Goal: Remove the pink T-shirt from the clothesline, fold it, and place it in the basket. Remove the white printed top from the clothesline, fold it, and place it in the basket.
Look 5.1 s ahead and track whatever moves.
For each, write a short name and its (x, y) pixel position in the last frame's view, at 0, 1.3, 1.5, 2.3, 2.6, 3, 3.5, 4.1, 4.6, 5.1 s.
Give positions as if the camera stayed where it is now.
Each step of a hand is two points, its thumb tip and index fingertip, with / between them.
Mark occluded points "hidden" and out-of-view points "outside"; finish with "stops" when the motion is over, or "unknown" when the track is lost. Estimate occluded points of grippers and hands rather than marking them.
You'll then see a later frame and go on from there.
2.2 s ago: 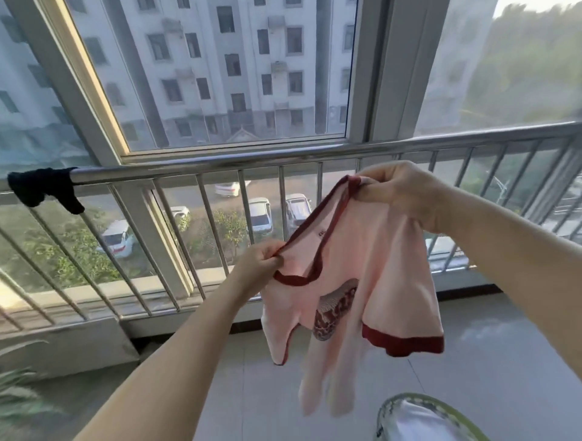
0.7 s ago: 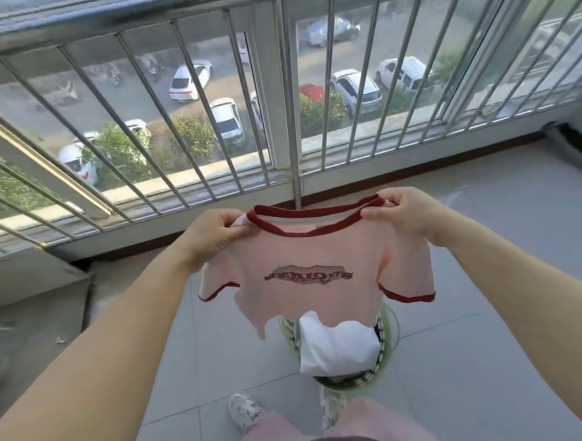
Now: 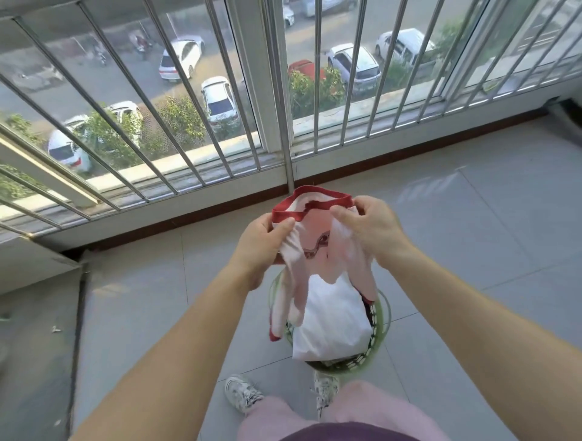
pink T-shirt with red trim: (320, 246) (331, 272) (321, 271) (318, 262) (318, 263) (323, 257) (321, 254) (314, 319) (319, 312) (323, 312)
left hand: (293, 220)/(298, 224) (326, 243)/(316, 232) (319, 243)/(310, 237) (296, 232)/(300, 226) (299, 235)/(300, 233) (290, 223)/(296, 224) (292, 246)/(299, 247) (289, 357)/(299, 359) (295, 288)/(306, 285) (294, 300)/(304, 283)
right hand: (331, 204)/(337, 218) (344, 242)/(332, 232) (357, 247)/(364, 255) (373, 217)/(360, 218) (349, 243)/(355, 233) (355, 219)/(342, 217) (350, 244)/(338, 240) (342, 362)/(331, 359) (342, 293)/(333, 285) (342, 285)/(336, 273)

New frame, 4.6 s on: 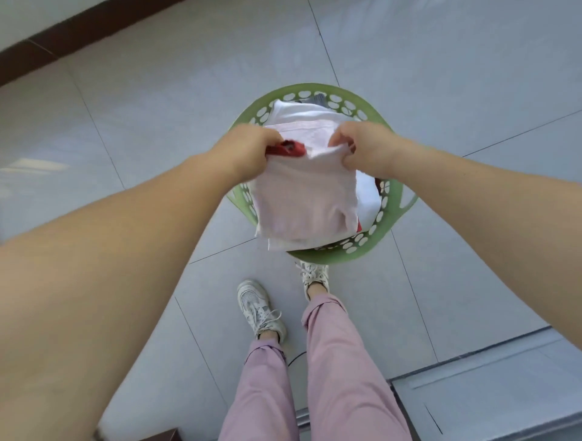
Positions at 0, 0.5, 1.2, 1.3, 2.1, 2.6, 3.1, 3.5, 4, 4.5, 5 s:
left hand: (257, 151)/(279, 143) (260, 173)/(277, 140) unknown
right hand: (347, 155)/(330, 141) (346, 139)/(335, 117) unknown

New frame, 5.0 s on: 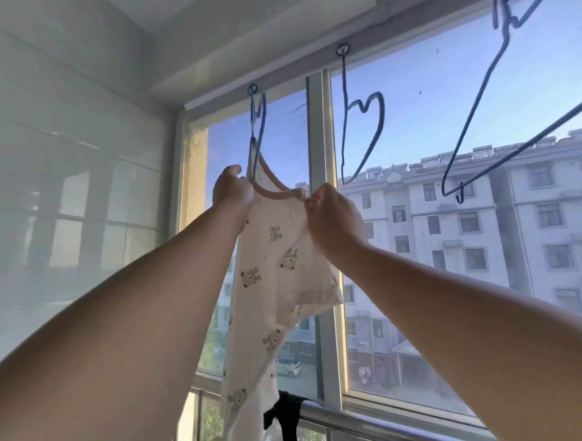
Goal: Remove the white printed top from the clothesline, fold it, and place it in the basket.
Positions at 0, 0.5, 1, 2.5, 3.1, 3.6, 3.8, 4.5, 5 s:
white printed top: (268, 296) (265, 295) (316, 282) outside outside hidden hidden hidden hidden
left hand: (240, 182)/(237, 165) (243, 156)/(260, 164) (288, 137)/(297, 143) outside outside outside unknown
right hand: (316, 196)/(312, 201) (308, 193)/(304, 197) (321, 167)/(322, 172) (374, 435)/outside outside unknown

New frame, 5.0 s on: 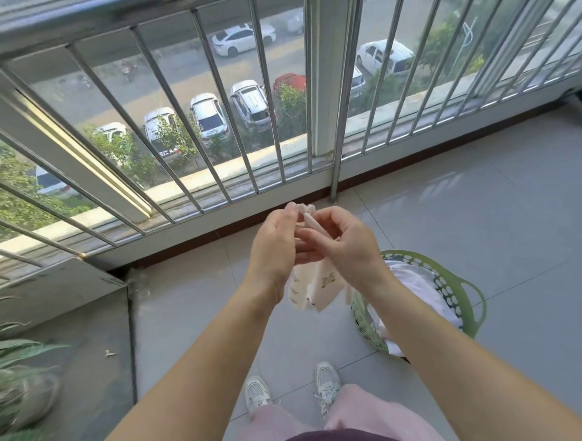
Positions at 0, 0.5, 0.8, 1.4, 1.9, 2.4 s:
white printed top: (316, 275) (357, 260) (375, 257) (391, 281) (501, 284) (502, 237)
left hand: (294, 204)/(311, 213) (347, 245)/(347, 214) (336, 238)/(330, 231) (374, 256)/(384, 258) (461, 247)/(463, 246) (475, 227)/(478, 228)
right hand: (299, 226)/(304, 226) (327, 213)/(329, 216) (383, 223)/(377, 212) (458, 249)/(453, 260) (535, 248)/(547, 239) (536, 213)/(517, 210)

